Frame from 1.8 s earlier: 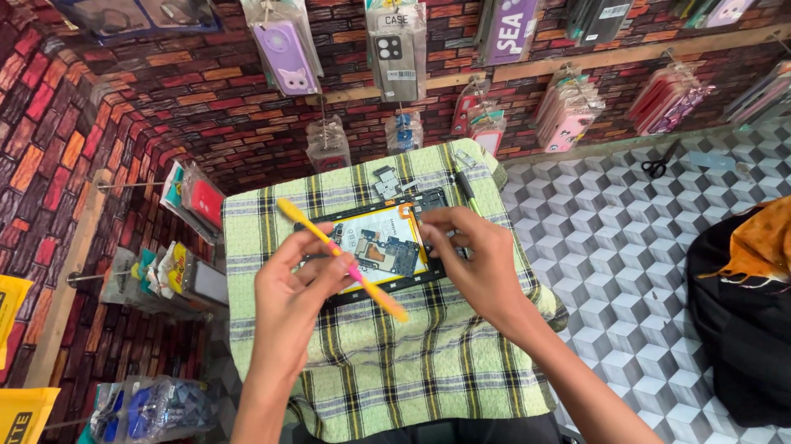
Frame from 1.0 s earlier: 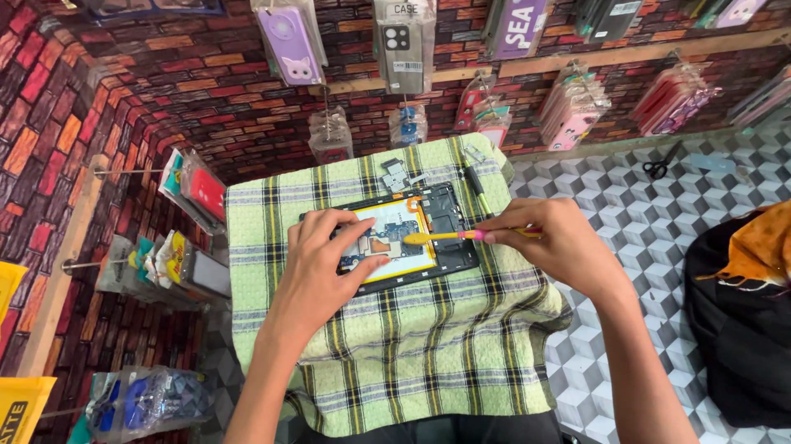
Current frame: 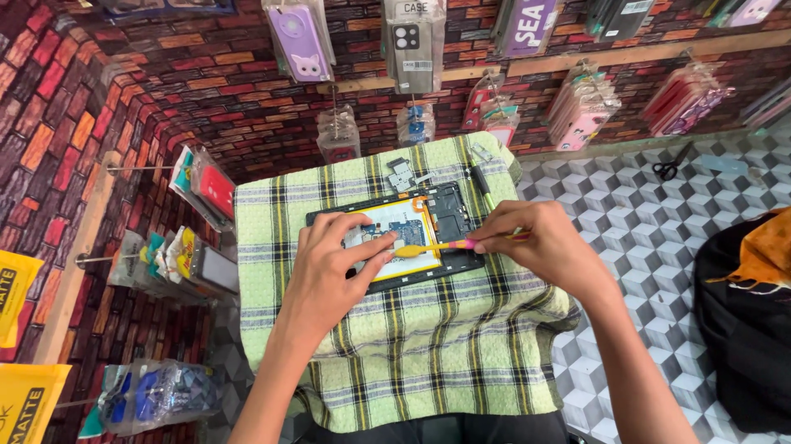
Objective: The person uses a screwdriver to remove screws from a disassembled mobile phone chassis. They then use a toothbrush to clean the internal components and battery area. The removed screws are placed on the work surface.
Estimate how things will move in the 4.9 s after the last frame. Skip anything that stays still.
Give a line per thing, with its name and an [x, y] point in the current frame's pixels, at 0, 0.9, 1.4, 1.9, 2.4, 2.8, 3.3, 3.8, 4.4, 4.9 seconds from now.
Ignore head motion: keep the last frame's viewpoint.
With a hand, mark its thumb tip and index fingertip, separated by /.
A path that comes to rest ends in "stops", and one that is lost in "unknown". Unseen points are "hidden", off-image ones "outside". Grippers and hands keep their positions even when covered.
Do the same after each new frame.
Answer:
yellow and pink toothbrush: [461, 244] [464, 234] [468, 234] [457, 226] [446, 232] [467, 227] [482, 226] [477, 237] [462, 239] [469, 239]
left hand: [390, 258]/[393, 239] [389, 258]/[379, 234] stops
right hand: [481, 249]/[473, 236] [485, 240]/[479, 228] [488, 238]/[478, 226] [478, 233]/[467, 220] [467, 238]/[457, 225] [486, 235]/[477, 223] [501, 237]/[495, 222] [498, 247]/[493, 237] [483, 250]/[477, 239] [488, 252]/[482, 239]

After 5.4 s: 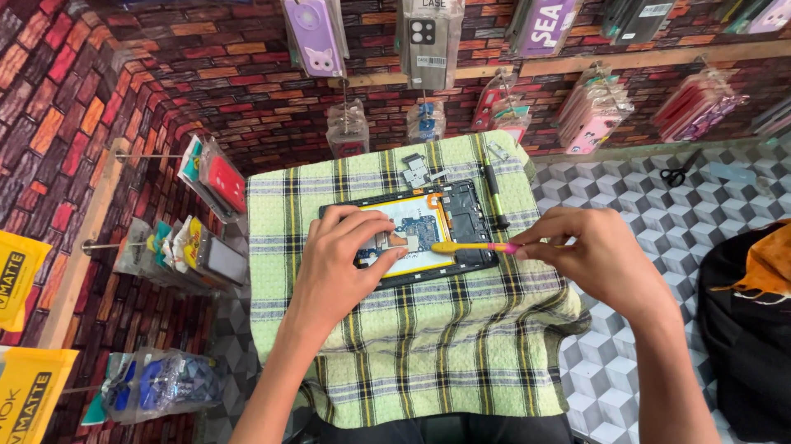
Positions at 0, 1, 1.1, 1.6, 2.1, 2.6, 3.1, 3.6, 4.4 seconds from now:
yellow and pink toothbrush: [501, 247] [494, 240] [484, 246] [475, 244] [480, 244] [490, 249] [483, 234] [488, 233] [464, 249]
left hand: [402, 254]/[389, 230] [404, 253]/[390, 231] [404, 253]/[390, 232] [405, 253]/[390, 231] [405, 252]/[390, 230] [405, 253]/[390, 231] [405, 253]/[391, 231] [405, 254]/[392, 231] [406, 254]/[384, 207]
right hand: [528, 251]/[515, 236] [516, 245]/[506, 233] [504, 252]/[498, 239] [496, 252]/[492, 238] [504, 252]/[498, 239] [516, 256]/[507, 244] [501, 250]/[498, 239] [505, 246]/[504, 236] [486, 263]/[484, 253]

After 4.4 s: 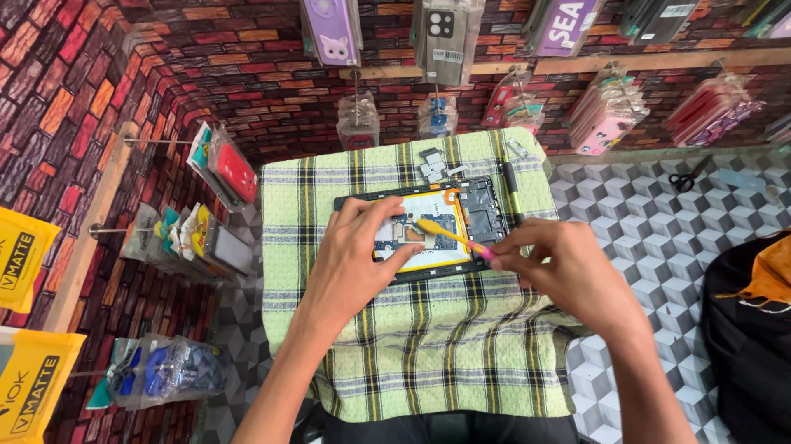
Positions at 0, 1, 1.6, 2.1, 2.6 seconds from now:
yellow and pink toothbrush: [477, 248] [506, 250] [475, 242] [469, 246] [467, 252]
left hand: [418, 251]/[398, 203] [419, 251]/[400, 209] [410, 250]/[404, 209] [397, 244]/[404, 210] [365, 247]/[406, 212]
right hand: [499, 262]/[496, 253] [527, 260]/[523, 248] [496, 254]/[489, 239] [488, 256]/[480, 245] [487, 260]/[481, 248]

